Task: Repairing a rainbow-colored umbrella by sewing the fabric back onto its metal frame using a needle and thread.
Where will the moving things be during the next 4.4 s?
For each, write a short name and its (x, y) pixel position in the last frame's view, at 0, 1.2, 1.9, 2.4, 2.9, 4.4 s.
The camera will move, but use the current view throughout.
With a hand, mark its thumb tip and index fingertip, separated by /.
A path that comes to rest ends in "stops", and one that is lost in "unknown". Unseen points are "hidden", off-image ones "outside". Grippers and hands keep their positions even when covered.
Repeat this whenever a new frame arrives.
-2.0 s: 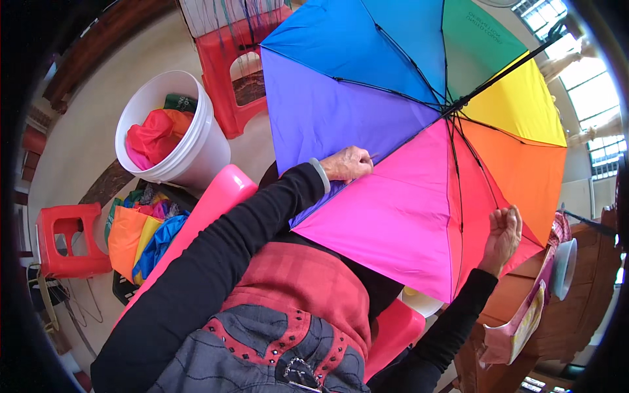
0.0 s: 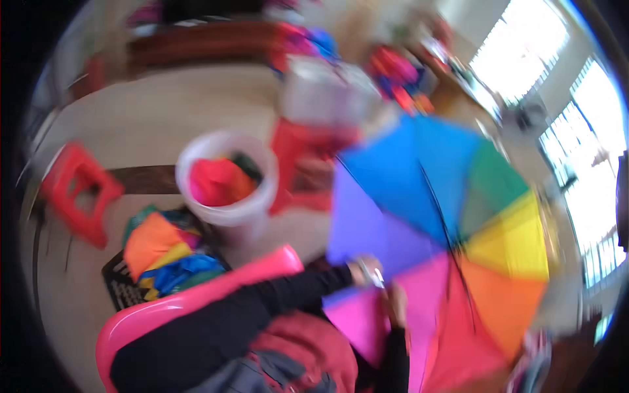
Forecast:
small thread snips: (378, 280) (374, 281) (401, 235) (399, 298) (398, 285) (381, 275)
left hand: (374, 280)/(370, 276) (361, 281)/(363, 276) (392, 236)/(391, 237) (393, 302)/(388, 294) (388, 283)/(385, 282) (379, 284)/(376, 288)
right hand: (380, 289)/(386, 292) (529, 374)/(529, 371) (469, 375)/(468, 375) (455, 379)/(452, 379) (452, 380)/(450, 379) (411, 293)/(409, 291)

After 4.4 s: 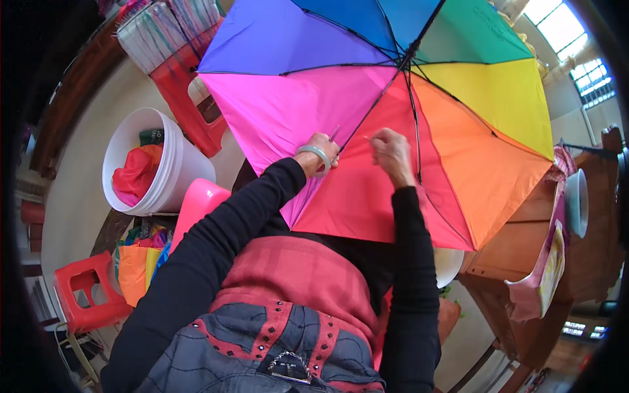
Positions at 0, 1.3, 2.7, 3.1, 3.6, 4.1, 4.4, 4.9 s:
small thread snips: (333, 136) (327, 134) (314, 127) (310, 126) (315, 127) (317, 127) (322, 128) (324, 133)
sewing needle with thread: (368, 138) (341, 147) (341, 152) (340, 152) (337, 148) (336, 147) (336, 147) hidden
left hand: (337, 147)/(337, 153) (338, 143)/(336, 151) (326, 135)/(325, 142) (325, 135)/(323, 141) (327, 136)/(327, 142) (327, 137)/(327, 143) (332, 139)/(331, 144) (336, 143)/(335, 149)
right hand: (379, 137)/(376, 136) (346, 147)/(348, 147) (347, 148)/(341, 156) (349, 147)/(338, 158) (344, 149)/(336, 145) (343, 148)/(336, 143) (341, 148)/(335, 146) (362, 141)/(361, 140)

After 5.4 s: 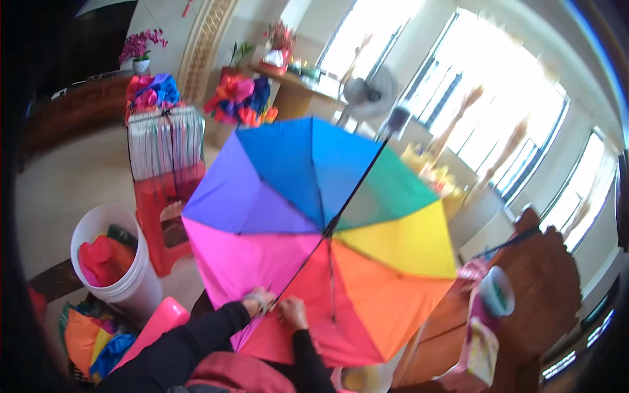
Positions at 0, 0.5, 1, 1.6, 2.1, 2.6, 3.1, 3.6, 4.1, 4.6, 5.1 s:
small thread snips: hidden hidden hidden (274, 285) (268, 283) (266, 284) (268, 284) (260, 283) (259, 281) (259, 280) (242, 271)
sewing needle with thread: hidden hidden hidden (371, 354) (288, 300) (277, 301) (279, 298) (279, 309) (281, 305) (276, 301) (262, 288)
left hand: (272, 298)/(269, 304) (289, 282)/(286, 283) (281, 290)/(280, 293) (276, 299)/(270, 301) (277, 293)/(275, 298) (276, 293)/(274, 298) (277, 291)/(276, 296) (269, 290)/(271, 297) (268, 289)/(269, 296) (265, 288)/(267, 294) (260, 287)/(255, 288)
right hand: (283, 301)/(280, 307) (287, 291)/(291, 294) (320, 285)/(320, 286) (387, 333)/(385, 333) (292, 295)/(293, 296) (282, 302)/(285, 302) (282, 296)/(286, 296) (285, 309)/(292, 303) (285, 307)/(290, 302) (284, 303)/(282, 300) (274, 301)/(273, 294)

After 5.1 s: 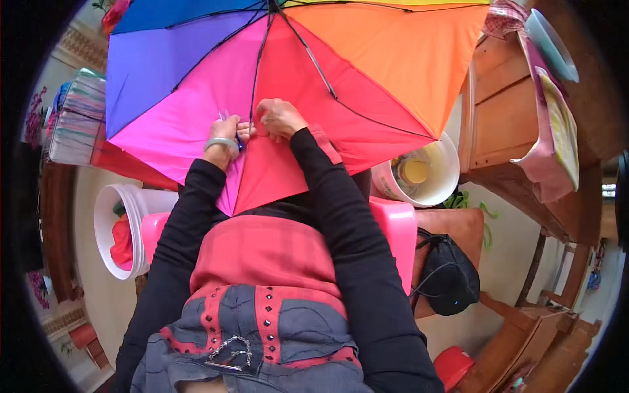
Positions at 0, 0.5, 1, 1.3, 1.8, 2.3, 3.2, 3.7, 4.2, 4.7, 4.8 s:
rainbow umbrella: (273, 14) (297, 12) (296, 12) (296, 14) (291, 12) (289, 13) (285, 16) (291, 12) (301, 8) (294, 8) (294, 6)
small thread snips: (223, 118) (247, 113) (250, 111) (253, 110) (257, 110) (258, 109) hidden hidden (258, 86) (242, 72) (241, 70)
sewing needle with thread: (258, 118) (278, 119) (276, 117) (279, 118) (280, 116) (312, 102) hidden hidden outside (318, 25) (294, 56)
left hand: (253, 118)/(249, 123) (260, 114)/(264, 118) (263, 112)/(266, 117) (268, 113)/(269, 119) (275, 113)/(275, 119) (273, 111)/(278, 119) (251, 108)/(248, 111) (244, 99)/(243, 99) (261, 94)/(263, 91) (253, 77)/(254, 80) (251, 75)/(253, 78)
right hand: (278, 123)/(273, 116) (285, 120)/(279, 116) (284, 119)/(279, 116) (285, 118)/(283, 118) (285, 115)/(286, 121) (310, 87)/(312, 91) (365, 33)/(360, 35) (364, 21)/(359, 20) outside (318, 9)/(313, 11) (297, 50)/(295, 50)

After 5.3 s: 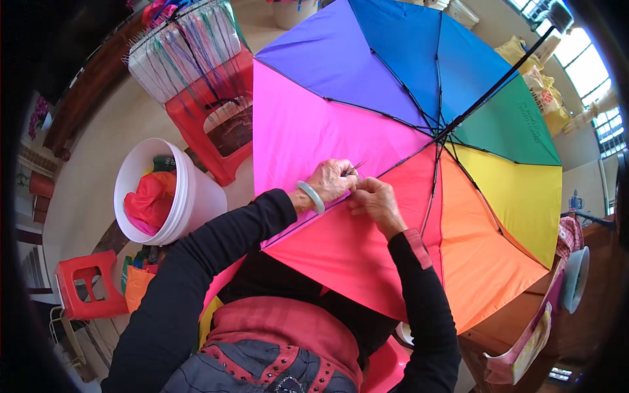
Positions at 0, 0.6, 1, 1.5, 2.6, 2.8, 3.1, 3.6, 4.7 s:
rainbow umbrella: (438, 140) (441, 139) (442, 141) (440, 139) (440, 140) (443, 141) (444, 143) (441, 145) (438, 153)
small thread snips: (352, 169) (349, 172) (346, 171) hidden (340, 189) (349, 179) (348, 179) (344, 175) (348, 166)
sewing needle with thread: (352, 192) (431, 182) (355, 189) (378, 202) (416, 193) (445, 208) (360, 197) (349, 193) (374, 189)
left hand: (354, 179)/(352, 180) (348, 185)/(346, 186) (349, 183)/(348, 185) (349, 206)/(347, 203) (346, 195)/(344, 194) (347, 189)/(345, 192) (346, 190)/(344, 191) (347, 188)/(346, 190) (352, 180)/(352, 180)
right hand: (361, 188)/(359, 185) (434, 182)/(433, 186) (361, 187)/(356, 192) (379, 200)/(378, 204) (425, 182)/(422, 180) (453, 193)/(452, 190) (369, 195)/(371, 191) (357, 195)/(355, 195) (382, 192)/(377, 195)

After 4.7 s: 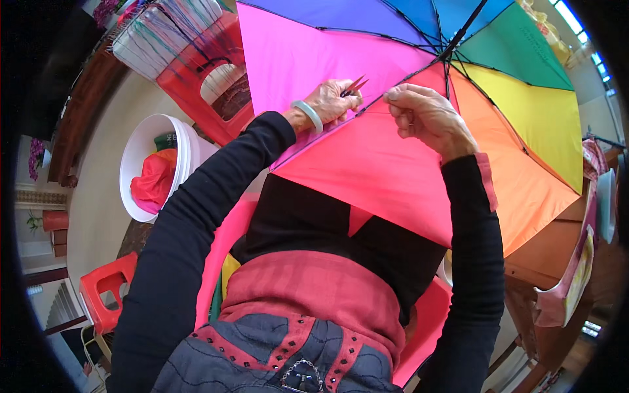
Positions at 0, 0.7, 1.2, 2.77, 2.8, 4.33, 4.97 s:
rainbow umbrella: (443, 58) (445, 59) (442, 61) (443, 54) (442, 55) (440, 49) (413, 43)
small thread snips: (353, 87) (351, 85) (361, 90) (366, 89) (367, 89) hidden hidden
sewing needle with thread: (385, 96) (404, 94) (434, 90) (377, 111) (375, 110) hidden hidden
left hand: (360, 100)/(361, 101) (359, 98)/(357, 100) (371, 104)/(370, 107) (374, 102)/(370, 102) (374, 102)/(371, 103) (368, 102)/(365, 103) (348, 104)/(348, 108)
right hand: (395, 97)/(391, 102) (407, 90)/(405, 95) (435, 84)/(436, 88) (367, 120)/(372, 117) (366, 118)/(371, 116) (520, 137)/(520, 139) (487, 103)/(485, 97)

